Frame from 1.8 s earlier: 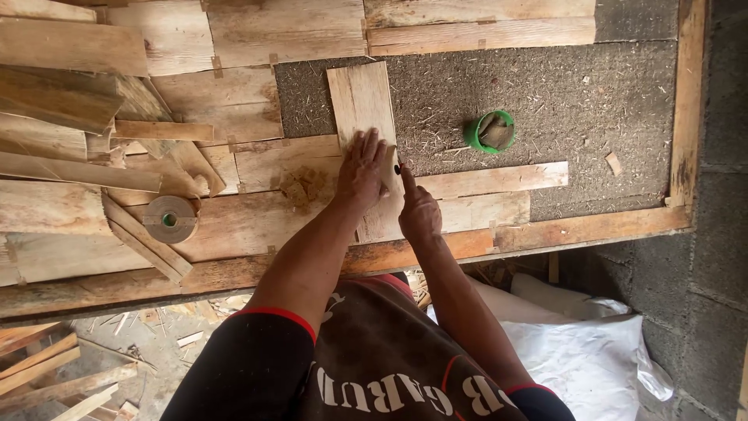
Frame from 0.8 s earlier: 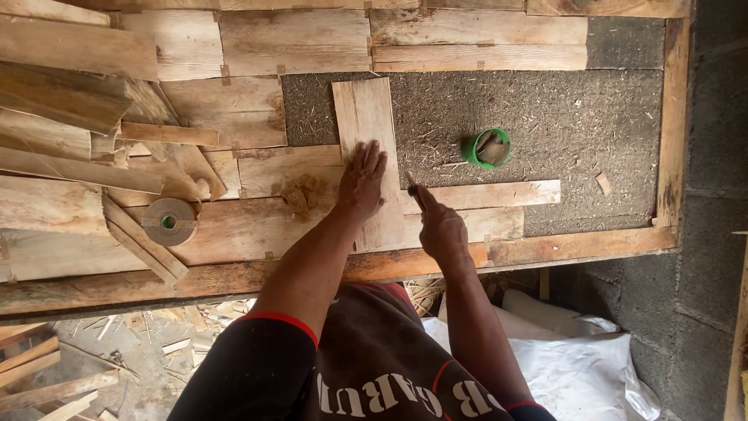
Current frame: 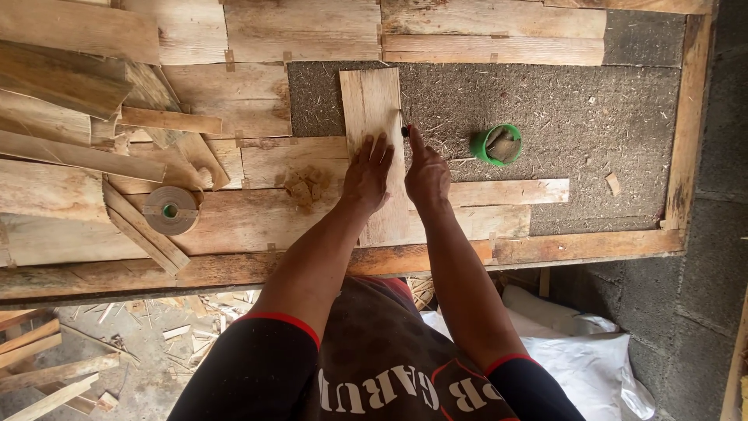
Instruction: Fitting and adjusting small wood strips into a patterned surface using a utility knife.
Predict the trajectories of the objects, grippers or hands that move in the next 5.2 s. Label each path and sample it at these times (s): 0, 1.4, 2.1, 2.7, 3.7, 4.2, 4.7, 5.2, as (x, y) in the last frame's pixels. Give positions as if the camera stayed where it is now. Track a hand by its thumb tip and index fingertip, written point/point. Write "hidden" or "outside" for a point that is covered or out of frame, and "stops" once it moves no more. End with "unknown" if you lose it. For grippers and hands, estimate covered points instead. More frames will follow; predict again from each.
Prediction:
red utility knife: (409, 134) (409, 179) (412, 148) (412, 157) (410, 182) (437, 147) (435, 114) (443, 165)
right hand: (426, 166)/(416, 126) (418, 204)/(416, 172) (427, 167)/(418, 142) (423, 180)/(420, 149) (418, 206)/(417, 176) (421, 172)/(423, 162) (418, 141)/(424, 142) (429, 184)/(428, 187)

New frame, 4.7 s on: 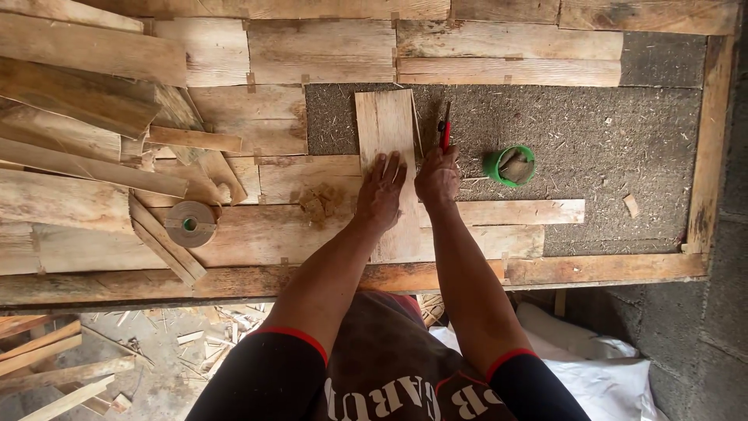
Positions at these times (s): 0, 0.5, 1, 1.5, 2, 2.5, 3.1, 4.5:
wide pale wood veneer sheet: (390, 175) (392, 175) (389, 175) (388, 177) (391, 173) (392, 178) (389, 191) (389, 191)
red utility knife: (445, 132) (452, 181) (439, 114) (450, 104) (444, 179) (443, 177) (447, 179) (466, 213)
thin wood sliver: (417, 125) (417, 125) (415, 120) (422, 116) (413, 178) (417, 186) hidden hidden
left hand: (399, 212)/(404, 161) (406, 215)/(406, 159) (400, 211)/(401, 160) (396, 209)/(399, 159) (404, 214)/(402, 157) (396, 209)/(397, 174) (344, 274)/(343, 262) (152, 340)/(157, 352)
right hand: (428, 158)/(435, 159) (438, 200)/(437, 203) (424, 136)/(427, 141) (442, 132)/(455, 122) (446, 207)/(447, 189) (431, 206)/(437, 204) (428, 221)/(436, 214) (435, 260)/(445, 250)

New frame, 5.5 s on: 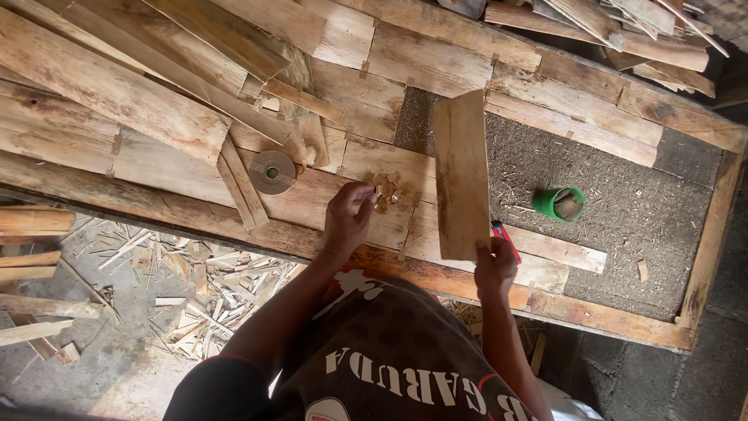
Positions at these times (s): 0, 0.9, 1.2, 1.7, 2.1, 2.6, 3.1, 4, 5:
wide pale wood veneer sheet: (463, 177) (435, 146) (459, 131) (474, 125) stops
left hand: (373, 194)/(372, 186) (360, 110)/(356, 107) (382, 102)/(383, 97) (403, 98)/(405, 97) (402, 97)/(405, 96) (404, 97)/(404, 95) (405, 100)/(402, 97) (397, 107)/(414, 86) (402, 121)/(413, 86)
right hand: (479, 243)/(484, 242) (514, 162)/(524, 158) (529, 146)/(540, 142) (532, 146)/(545, 134) (527, 145)/(542, 136) (522, 144)/(539, 135) (518, 145)/(538, 135) (515, 147)/(540, 136) (513, 149)/(539, 137)

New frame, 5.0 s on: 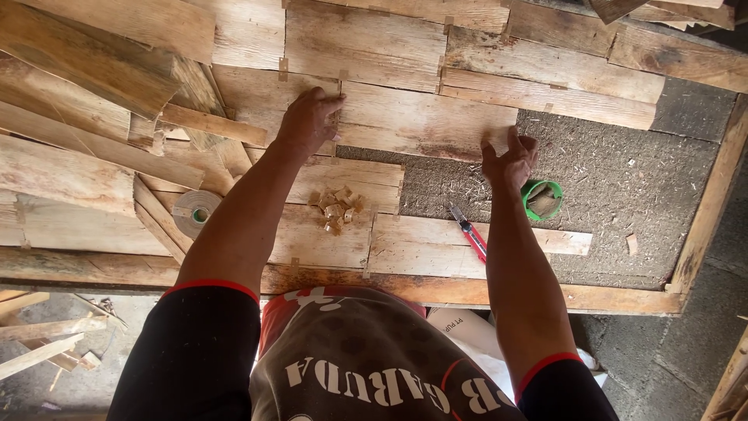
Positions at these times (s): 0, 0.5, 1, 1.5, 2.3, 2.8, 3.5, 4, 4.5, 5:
wide pale wood veneer sheet: (427, 123) (426, 120) (425, 121) (426, 120) (427, 111) (424, 113) (429, 101) stops
small brown tape strip: hidden hidden hidden hidden hidden hidden (343, 226) (344, 230) (361, 266) (375, 261)
left hand: (338, 141)/(345, 95) (338, 141)/(344, 95) (337, 140)/(343, 96) (335, 137)/(343, 96) (327, 112)/(348, 91) (320, 129)/(328, 95) (287, 225)/(289, 211) (284, 258)/(284, 248) (359, 269)/(354, 265) (420, 268)/(421, 274)
right hand: (482, 147)/(514, 127) (483, 147)/(514, 126) (482, 147)/(514, 124) (480, 147)/(514, 125) (387, 200)/(386, 191) (354, 207)/(350, 202) (347, 233)/(351, 229) (354, 235)/(358, 236) (368, 267)/(368, 262) (439, 263)/(441, 262)

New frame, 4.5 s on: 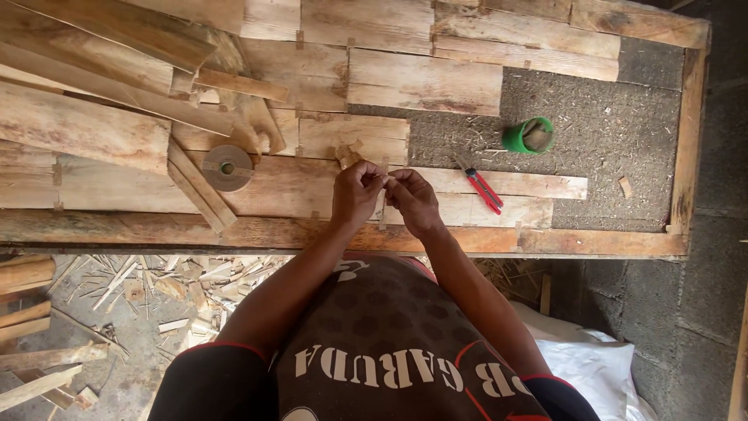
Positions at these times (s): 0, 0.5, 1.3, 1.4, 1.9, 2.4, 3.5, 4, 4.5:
red utility knife: (480, 186) (480, 186) (485, 177) (483, 179) (490, 172) stops
small brown tape strip: (386, 178) (397, 179) (414, 180) (412, 183) (368, 174) (365, 173) (420, 190) (422, 192) (429, 185)
left hand: (385, 174)/(380, 174) (437, 183)/(439, 187) (412, 183)/(412, 181) (408, 184)/(409, 181) (371, 179)/(372, 174) (365, 177)/(365, 173) (417, 187)/(414, 186) (420, 190)/(416, 188) (427, 183)/(424, 183)
right hand: (392, 181)/(391, 178) (453, 188)/(455, 189) (487, 174)/(492, 173) (484, 183)/(489, 177) (528, 147)/(588, 113) (521, 137)/(569, 106) (425, 188)/(425, 189) (427, 191)/(426, 193) (434, 186)/(434, 188)

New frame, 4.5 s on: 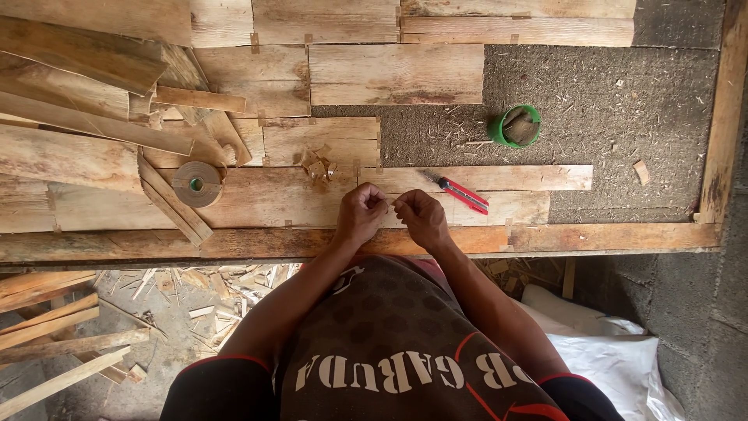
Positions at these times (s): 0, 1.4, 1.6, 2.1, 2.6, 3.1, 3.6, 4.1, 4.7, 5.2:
small brown tape strip: (390, 203) (523, 127) (524, 129) (531, 123) (522, 127) (513, 128) (445, 124) (335, 119) (296, 89) (293, 85)
left hand: (387, 202)/(383, 202) (519, 125)/(478, 116) (518, 122)/(479, 116) (516, 116)/(496, 107) (508, 127)/(501, 111) (503, 126)/(496, 113) (435, 127)/(420, 115) (331, 125)/(316, 120) (316, 131)/(288, 101) (318, 128)/(287, 96)
right hand: (396, 204)/(397, 205) (531, 124)/(542, 121) (537, 130)/(546, 125) (546, 123)/(563, 115) (537, 130)/(545, 117) (528, 123)/(529, 125) (450, 121)/(450, 121) (341, 110)/(343, 113) (300, 81)/(302, 79) (297, 82)/(303, 79)

